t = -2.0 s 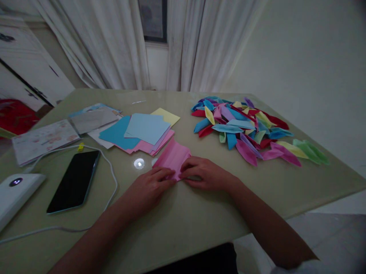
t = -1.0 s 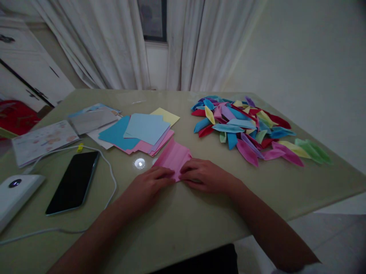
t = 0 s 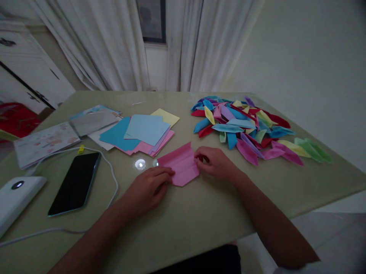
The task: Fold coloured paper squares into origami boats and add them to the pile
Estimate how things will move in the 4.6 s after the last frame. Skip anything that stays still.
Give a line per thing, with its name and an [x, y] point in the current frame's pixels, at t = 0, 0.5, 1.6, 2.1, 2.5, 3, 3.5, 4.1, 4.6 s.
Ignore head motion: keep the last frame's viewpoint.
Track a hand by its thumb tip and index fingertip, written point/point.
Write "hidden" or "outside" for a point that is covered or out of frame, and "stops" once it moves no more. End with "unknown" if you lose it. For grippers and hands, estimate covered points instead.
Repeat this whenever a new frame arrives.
pink origami paper: [180, 164] [179, 168] [179, 161] [185, 165] [179, 162] [177, 159] [174, 158] stops
left hand: [163, 183]/[173, 184] [168, 180]/[171, 171] [154, 174]/[170, 168] [170, 186]/[177, 174] [172, 183]/[176, 179] [171, 180]/[175, 178] [171, 178]/[173, 178] [170, 180]/[177, 179] [171, 186]/[177, 182]
right hand: [197, 160]/[197, 162] [196, 171]/[196, 166] [194, 160]/[192, 158] [196, 155]/[193, 153] [180, 182]/[181, 173] [184, 178]/[181, 177] [187, 183]/[183, 182] [188, 184]/[182, 184] [187, 187]/[181, 185]

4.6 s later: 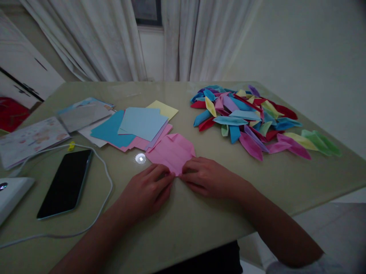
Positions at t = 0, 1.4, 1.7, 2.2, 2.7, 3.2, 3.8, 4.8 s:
pink origami paper: [173, 153] [171, 161] [170, 158] stops
left hand: [169, 184]/[176, 179] [173, 192]/[182, 178] [172, 192]/[180, 176] [170, 191]/[179, 180] [170, 189]/[182, 178] stops
right hand: [186, 184]/[181, 182] [188, 163]/[187, 159] [188, 181]/[184, 175] [182, 175]/[182, 175] [181, 172]/[183, 173] [183, 171]/[187, 170] [183, 171]/[186, 169] [184, 173]/[186, 167]

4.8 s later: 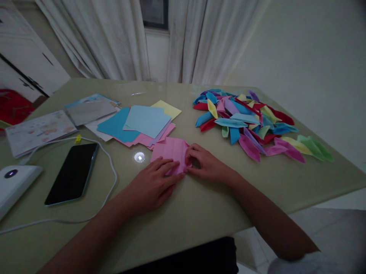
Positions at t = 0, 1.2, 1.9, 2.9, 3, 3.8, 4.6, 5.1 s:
pink origami paper: [172, 155] [179, 158] [176, 166] [177, 160] [177, 160] [180, 159] [178, 150] [178, 148]
left hand: [172, 185]/[185, 176] [164, 164]/[167, 160] [162, 158]/[161, 157] [162, 158]/[157, 158] [164, 159]/[161, 156] [170, 162]/[170, 162] [175, 165]/[171, 159] [176, 165]/[173, 160]
right hand: [185, 170]/[187, 165] [193, 161]/[188, 159] [188, 162]/[184, 160] [190, 156]/[189, 155] [192, 153]/[190, 153] [194, 146]/[191, 146] [179, 172]/[177, 171] [177, 171]/[178, 168]

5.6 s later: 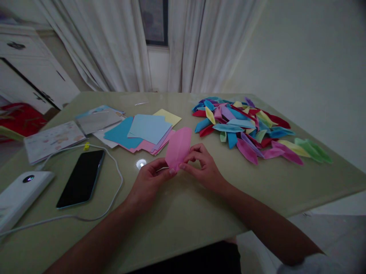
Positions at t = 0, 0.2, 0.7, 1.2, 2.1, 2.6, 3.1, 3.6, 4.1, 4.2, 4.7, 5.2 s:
pink origami paper: [178, 149] [177, 150] [176, 151] [174, 151] [179, 184] [187, 183] [185, 187] [184, 188] [186, 187] [184, 186] [183, 188] [181, 195]
left hand: [178, 171]/[176, 161] [180, 174]/[177, 160] [182, 172]/[180, 162] [179, 170]/[178, 163] [178, 167]/[179, 167] [180, 169]/[181, 170] [175, 165]/[176, 167] [177, 167]/[177, 169] [177, 169]/[179, 168] [177, 169]/[179, 168] [178, 168]/[179, 169] [179, 170]/[177, 173]
right hand: [180, 166]/[183, 164] [180, 165]/[183, 164] [178, 170]/[191, 162] [178, 168]/[184, 176] [178, 169]/[184, 173] [181, 165]/[181, 165] [186, 169]/[174, 168] [183, 174]/[177, 170] [181, 168]/[182, 170] [180, 169]/[182, 171] [180, 170]/[181, 173] [179, 175]/[178, 176]

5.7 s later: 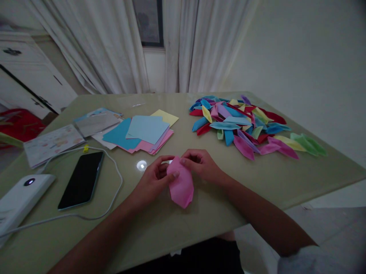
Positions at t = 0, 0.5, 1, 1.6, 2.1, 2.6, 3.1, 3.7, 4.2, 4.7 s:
pink origami paper: [181, 183] [178, 156] [178, 156] [179, 154] [181, 155] [179, 154] [173, 157] [177, 152] [174, 155] [172, 154]
left hand: [180, 173]/[176, 160] [170, 164]/[164, 154] [166, 161]/[161, 156] [168, 168]/[164, 160] [169, 171]/[172, 164] [165, 169]/[169, 169] [161, 164]/[163, 157] [169, 169]/[163, 148] [162, 159]/[159, 151] [161, 159]/[153, 153]
right hand: [179, 161]/[182, 165] [189, 147]/[191, 147] [189, 147]/[191, 148] [191, 148]/[192, 150] [194, 147]/[197, 142] [191, 150]/[192, 145] [186, 153]/[187, 152] [189, 146]/[191, 150] [188, 152]/[188, 151] [187, 153]/[188, 155]

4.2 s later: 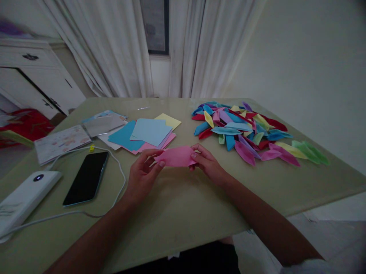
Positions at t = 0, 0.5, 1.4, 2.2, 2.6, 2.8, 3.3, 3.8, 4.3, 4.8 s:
pink origami paper: [176, 157] [174, 156] [173, 155] [172, 155] [173, 156] [172, 159] [171, 159] [172, 159] [173, 160] [176, 165]
left hand: [165, 160]/[162, 152] [164, 160]/[156, 154] [162, 157]/[149, 157] [161, 155]/[157, 155] [162, 156]/[159, 153] [158, 154]/[157, 155] [157, 153]/[157, 155] [158, 152]/[158, 154] [157, 151]/[156, 153] [169, 167]/[174, 156]
right hand: [190, 154]/[190, 154] [189, 155]/[190, 157] [188, 157]/[188, 158] [187, 158]/[187, 159] [187, 157]/[188, 159] [185, 159]/[188, 159] [184, 161]/[187, 154] [184, 160]/[186, 157] [184, 161]/[186, 157] [182, 164]/[183, 157]

